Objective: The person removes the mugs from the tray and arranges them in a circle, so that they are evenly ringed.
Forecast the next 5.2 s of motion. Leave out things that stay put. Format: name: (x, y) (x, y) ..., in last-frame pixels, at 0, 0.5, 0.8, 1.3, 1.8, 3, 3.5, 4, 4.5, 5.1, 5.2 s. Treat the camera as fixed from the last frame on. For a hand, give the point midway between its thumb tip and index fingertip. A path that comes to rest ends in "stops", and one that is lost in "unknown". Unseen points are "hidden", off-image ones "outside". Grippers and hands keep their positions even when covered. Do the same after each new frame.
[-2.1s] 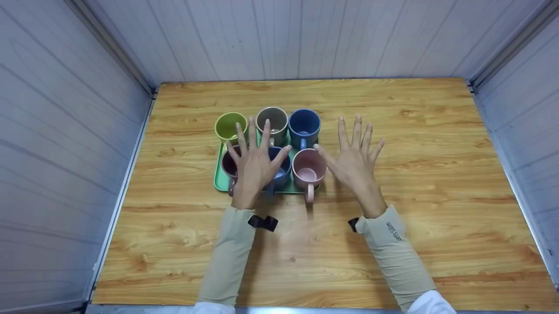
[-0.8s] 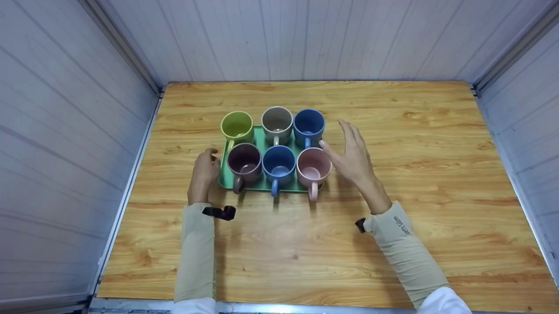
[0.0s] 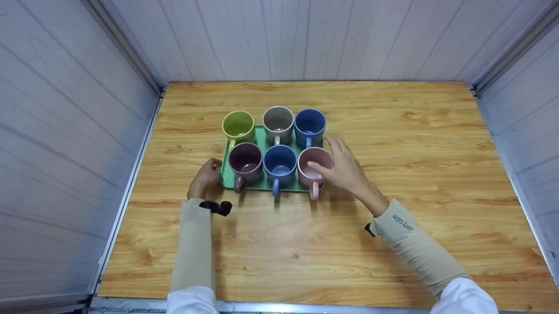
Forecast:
pink mug: (314, 167) (313, 166) (313, 166) (313, 166) (312, 166) (350, 146) (370, 136) (386, 130) (389, 130) stops
right hand: (314, 147) (309, 157) (307, 161) (307, 161) (307, 162) (345, 146) (369, 132) (385, 126) (389, 124) stops

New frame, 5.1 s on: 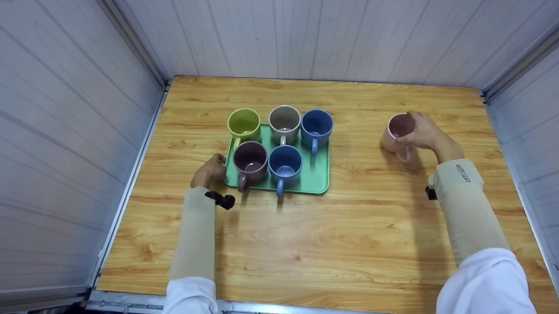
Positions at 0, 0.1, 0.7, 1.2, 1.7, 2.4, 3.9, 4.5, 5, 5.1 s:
right hand: (399, 125) (399, 124) (402, 122) (401, 121) (402, 119) (400, 118) (352, 112) (330, 121) (320, 123) (318, 123)

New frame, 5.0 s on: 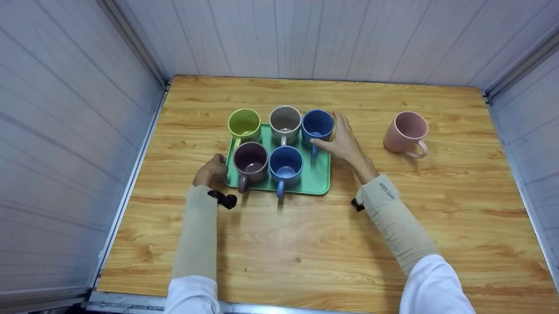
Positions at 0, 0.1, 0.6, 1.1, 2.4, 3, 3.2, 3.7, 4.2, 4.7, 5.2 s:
blue mug: (317, 128) (317, 128) (317, 127) (317, 128) (320, 129) (332, 132) (337, 134) (350, 139) (363, 145) (376, 152) (387, 154)
right hand: (320, 124) (319, 123) (315, 121) (314, 121) (317, 124) (330, 126) (334, 128) (348, 133) (361, 139) (374, 145) (387, 147)

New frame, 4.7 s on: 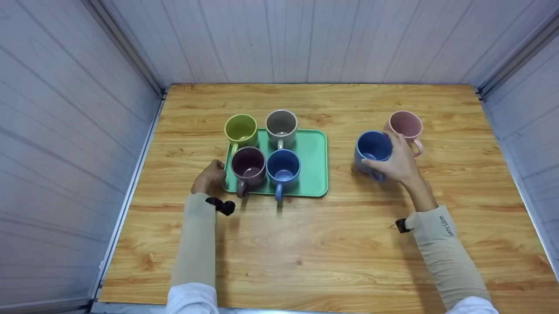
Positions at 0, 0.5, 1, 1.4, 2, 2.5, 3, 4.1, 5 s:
blue mug: (372, 152) (383, 154) (392, 157) (398, 158) (405, 160) (411, 160) (416, 160) (425, 160) (425, 160)
right hand: (370, 145) (383, 147) (392, 149) (398, 150) (406, 151) (412, 152) (419, 154) (429, 152) (431, 151)

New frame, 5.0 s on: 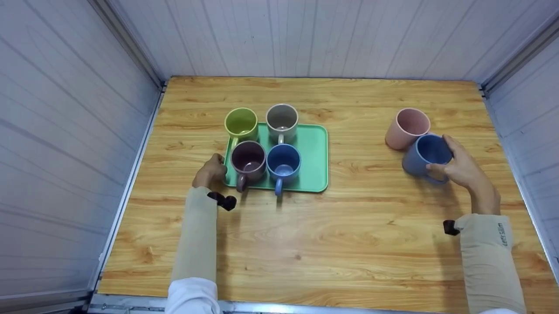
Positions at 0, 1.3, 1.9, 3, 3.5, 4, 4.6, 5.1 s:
right hand: (433, 148) (395, 129) (359, 137) (308, 153) (299, 156) (289, 160) (283, 158) (283, 158)

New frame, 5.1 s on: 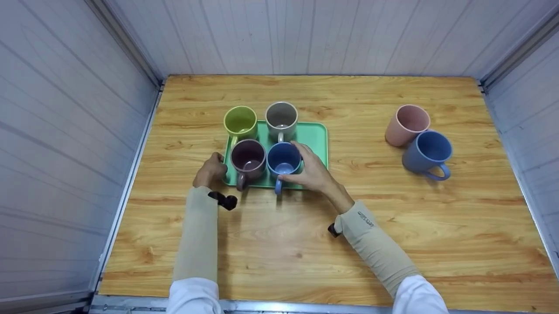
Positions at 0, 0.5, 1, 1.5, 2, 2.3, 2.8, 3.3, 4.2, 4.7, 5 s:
blue mug: (284, 161) (289, 161) (301, 159) (317, 158) (334, 158) (349, 158) (371, 162) (387, 166) (403, 171) (408, 175) (412, 177)
right hand: (283, 157) (286, 157) (300, 155) (316, 154) (333, 154) (349, 154) (372, 158) (390, 162) (407, 167) (412, 171) (416, 173)

